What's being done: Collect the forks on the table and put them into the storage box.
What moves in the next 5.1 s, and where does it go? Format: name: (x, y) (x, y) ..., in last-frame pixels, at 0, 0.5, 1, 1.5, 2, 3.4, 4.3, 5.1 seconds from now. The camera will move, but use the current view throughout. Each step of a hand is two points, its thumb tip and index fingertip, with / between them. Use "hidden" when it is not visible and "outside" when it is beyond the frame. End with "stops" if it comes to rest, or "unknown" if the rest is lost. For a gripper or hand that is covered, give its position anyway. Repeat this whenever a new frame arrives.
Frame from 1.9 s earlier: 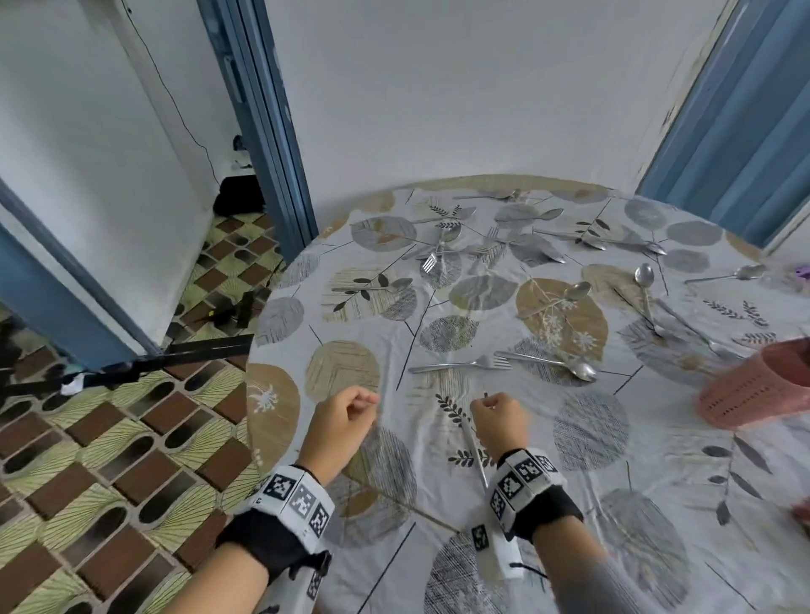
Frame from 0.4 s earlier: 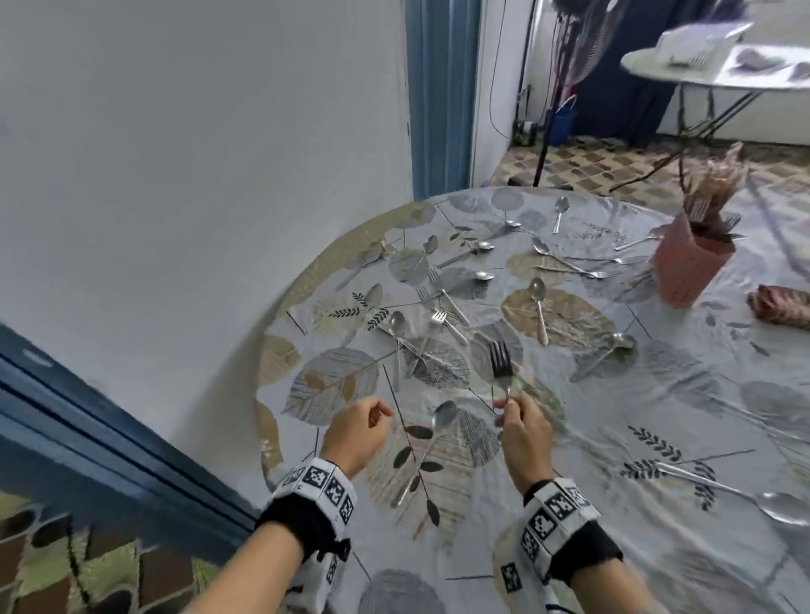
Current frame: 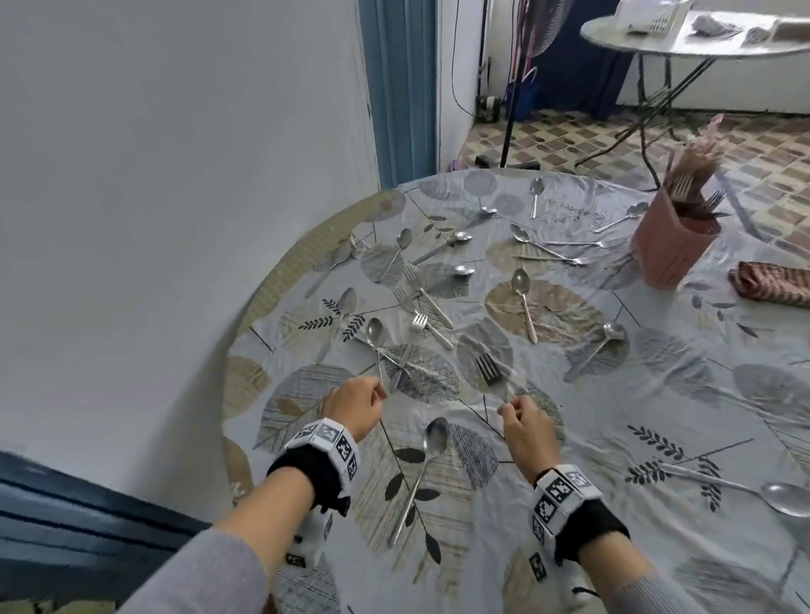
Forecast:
metal fork: (497, 385) (476, 358) (456, 310) (432, 300) (409, 308) (424, 289) (551, 388) outside
metal fork: (386, 356) (396, 372) (388, 328) (379, 286) (345, 288) (325, 291) (468, 333) outside
metal fork: (413, 339) (413, 339) (414, 324) (382, 286) (349, 290) (328, 293) (472, 336) outside
metal fork: (425, 322) (425, 322) (425, 322) (425, 322) (415, 318) (430, 296) (545, 386) outside
metal fork: (428, 297) (428, 297) (428, 297) (428, 297) (428, 297) (433, 290) (547, 386) outside
left hand: (377, 395)/(387, 396) (393, 361)/(397, 351) (415, 326)/(406, 329) (381, 292)/(383, 302) (345, 297)/(356, 306) (328, 297)/(336, 301) (475, 336)/(485, 347) outside
right hand: (504, 403)/(500, 416) (482, 377)/(477, 389) (463, 331)/(458, 340) (439, 316)/(440, 318) (418, 331)/(417, 332) (428, 301)/(440, 295) (554, 413)/(538, 409) outside

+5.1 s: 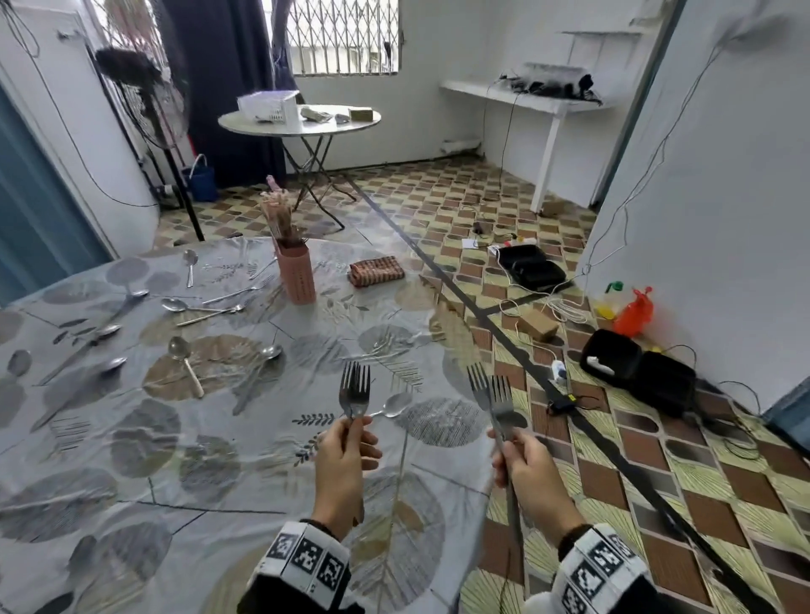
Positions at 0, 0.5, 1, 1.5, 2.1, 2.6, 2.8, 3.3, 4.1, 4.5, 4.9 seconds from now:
metal fork: (505, 428) (483, 314) (429, 262) (401, 199) (325, 172) (294, 192) (296, 195) (278, 199) (289, 214) hidden hidden
metal fork: (353, 424) (413, 322) (366, 276) (364, 224) (302, 200) (285, 208) (287, 216) (291, 218) (292, 218) hidden hidden
metal fork: (358, 424) (415, 322) (368, 275) (366, 224) (304, 200) (289, 209) (289, 216) (292, 218) (292, 218) hidden hidden
metal fork: (494, 422) (475, 311) (422, 263) (400, 198) (323, 172) (292, 192) (295, 196) (284, 203) (289, 215) hidden hidden
metal fork: (496, 423) (482, 301) (430, 252) (408, 190) (328, 167) (296, 187) (299, 190) (287, 198) (292, 210) hidden hidden
left hand: (359, 417)/(373, 427) (416, 315)/(425, 315) (371, 268)/(367, 271) (370, 220)/(369, 228) (307, 193)/(301, 202) (292, 203)/(289, 211) (295, 213)/(291, 219) (296, 217)/(298, 222) (298, 218)/(285, 216) (292, 176)/(290, 180) (277, 151)/(279, 156)
right hand: (502, 442)/(487, 438) (482, 319)/(472, 320) (423, 271)/(421, 269) (402, 208)/(399, 207) (325, 182)/(327, 183) (295, 201)/(298, 198) (296, 207)/(307, 196) (290, 207)/(292, 206) (296, 214)/(279, 210) (290, 174)/(288, 174) (267, 162)/(263, 161)

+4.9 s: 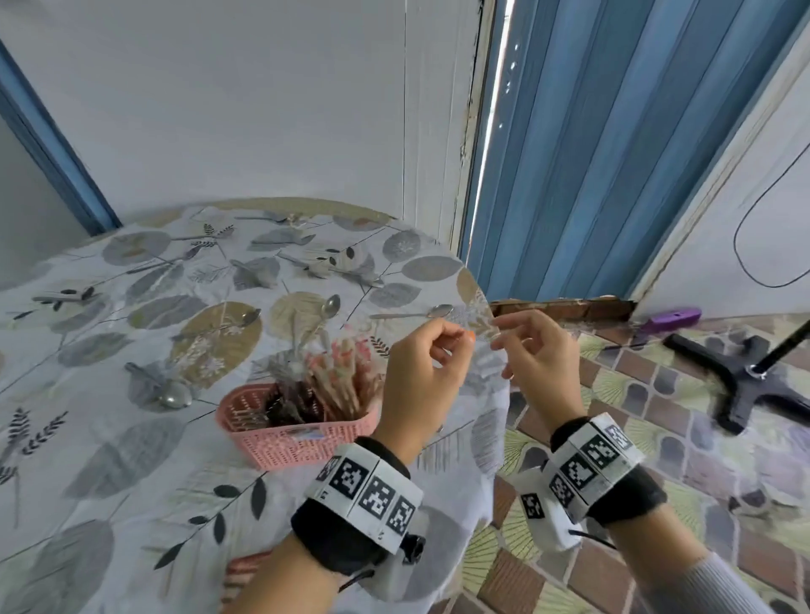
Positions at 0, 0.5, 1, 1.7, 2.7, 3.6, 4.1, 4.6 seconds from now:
metal fork: (330, 364) (330, 364) (330, 364) (331, 373) (313, 327) (290, 337) (305, 344) hidden
metal fork: (294, 342) (294, 342) (294, 342) (296, 361) (279, 311) (287, 314) (292, 368) hidden
left hand: (468, 333)/(470, 343) (482, 319)/(480, 321) (391, 338)/(386, 334) (338, 375)/(314, 389) (315, 308)/(316, 311) (282, 326)/(275, 315) (295, 326)/(296, 320) (341, 245)/(335, 236)
right hand: (509, 335)/(497, 324) (508, 312)/(500, 310) (406, 321)/(393, 325) (309, 332)/(292, 340) (289, 304)/(294, 309) (275, 280)/(278, 261) (295, 336)/(288, 347) (313, 289)/(309, 281)

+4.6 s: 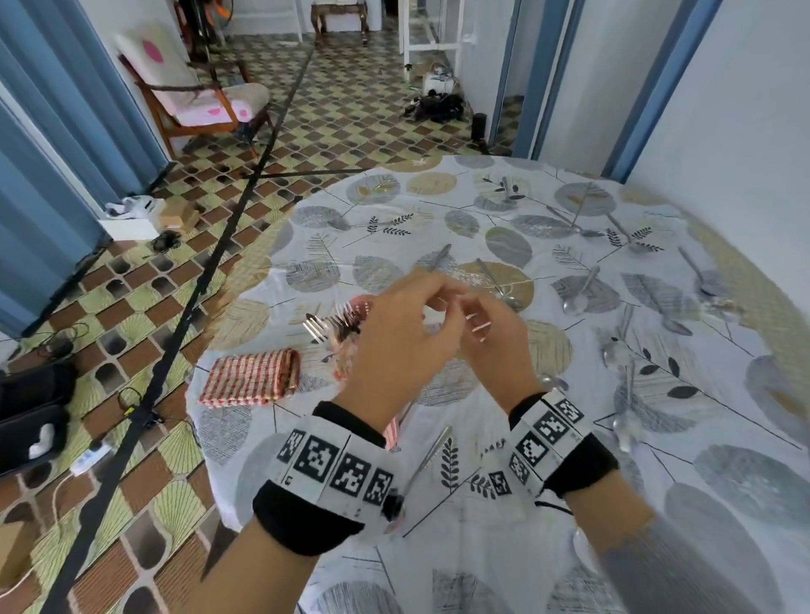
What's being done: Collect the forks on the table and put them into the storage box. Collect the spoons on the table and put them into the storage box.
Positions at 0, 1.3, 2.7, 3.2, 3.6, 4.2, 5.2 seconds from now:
metal spoon: (421, 466) (419, 496) (536, 367) (550, 369) (546, 371) (530, 323) (351, 253)
metal spoon: hidden (581, 523) (646, 397) (628, 393) (643, 372) (606, 319) (401, 248)
metal spoon: (547, 381) (547, 381) (541, 371) (543, 381) (548, 389) (530, 331) (352, 257)
metal spoon: (628, 411) (628, 411) (628, 411) (635, 407) (640, 379) (597, 324) (400, 252)
left hand: (457, 301)/(470, 292) (402, 513)/(386, 522) (531, 375)/(531, 376) (533, 382)/(532, 381) (532, 372)/(524, 368) (518, 340)/(518, 345) (359, 259)/(358, 275)
right hand: (456, 314)/(450, 303) (588, 554)/(589, 556) (655, 409)/(637, 392) (638, 402)/(628, 395) (645, 375)/(632, 371) (592, 328)/(580, 330) (383, 260)/(384, 266)

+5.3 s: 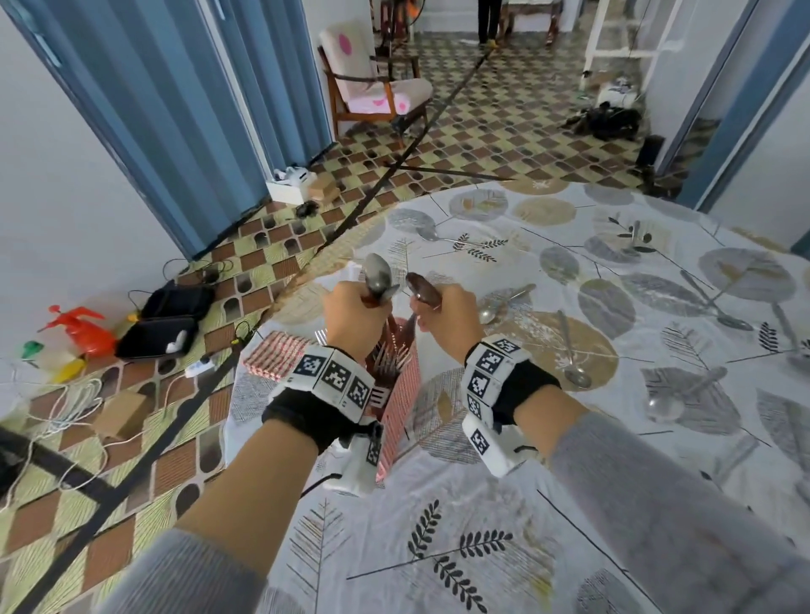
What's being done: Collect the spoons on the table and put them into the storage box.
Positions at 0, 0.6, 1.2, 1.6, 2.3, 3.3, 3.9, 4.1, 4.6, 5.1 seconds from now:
metal spoon: (378, 284) (392, 308) (406, 335) hidden hidden hidden hidden hidden hidden hidden
metal spoon: (420, 296) (422, 317) (424, 338) hidden hidden hidden hidden hidden hidden hidden
metal spoon: (380, 287) (393, 311) (408, 338) hidden hidden hidden hidden hidden hidden hidden
metal spoon: (423, 299) (424, 319) (425, 341) hidden hidden hidden hidden hidden hidden hidden
metal spoon: (722, 479) (722, 479) (722, 479) (722, 479) (761, 464) (768, 399) (695, 366) (723, 377) (695, 397) (750, 386)
metal spoon: (681, 396) (681, 396) (681, 396) (681, 396) (681, 396) (681, 396) (681, 396) (681, 396) (683, 378) (721, 388)
left hand: (388, 295)/(384, 304) (415, 312)/(405, 273) (654, 444)/(663, 435) (723, 499)/(718, 482) (739, 483)/(738, 481) (765, 376)/(769, 380) (703, 377)/(702, 376) (711, 386)/(709, 390) (699, 389)/(700, 392) (717, 388)/(737, 382)
right hand: (411, 301)/(413, 304) (468, 326)/(447, 303) (711, 467)/(689, 455) outside/(800, 506) (809, 475)/(802, 461) outside outside outside outside outside

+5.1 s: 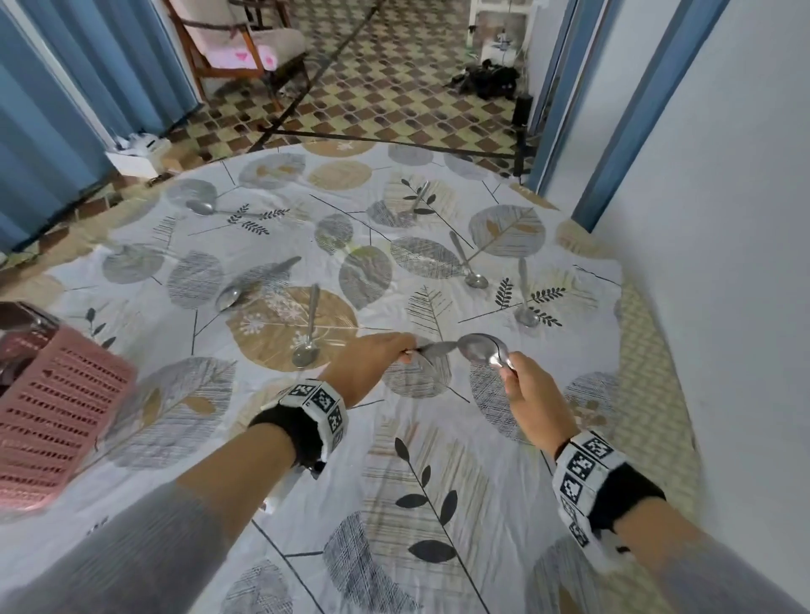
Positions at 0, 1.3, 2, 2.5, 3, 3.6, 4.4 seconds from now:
metal spoon: (424, 349) outside (45, 278) (54, 288) hidden hidden hidden
metal spoon: (487, 353) outside outside outside hidden hidden hidden
metal spoon: (492, 357) outside (34, 302) (24, 319) hidden hidden hidden
metal spoon: (420, 352) outside outside outside hidden hidden hidden
left hand: (394, 355)/(414, 347) outside outside outside outside (188, 295)/(199, 290) (241, 300)/(236, 294)
right hand: (505, 368)/(501, 383) outside (1, 309)/outside outside outside (294, 301)/(282, 302) (310, 333)/(313, 331)

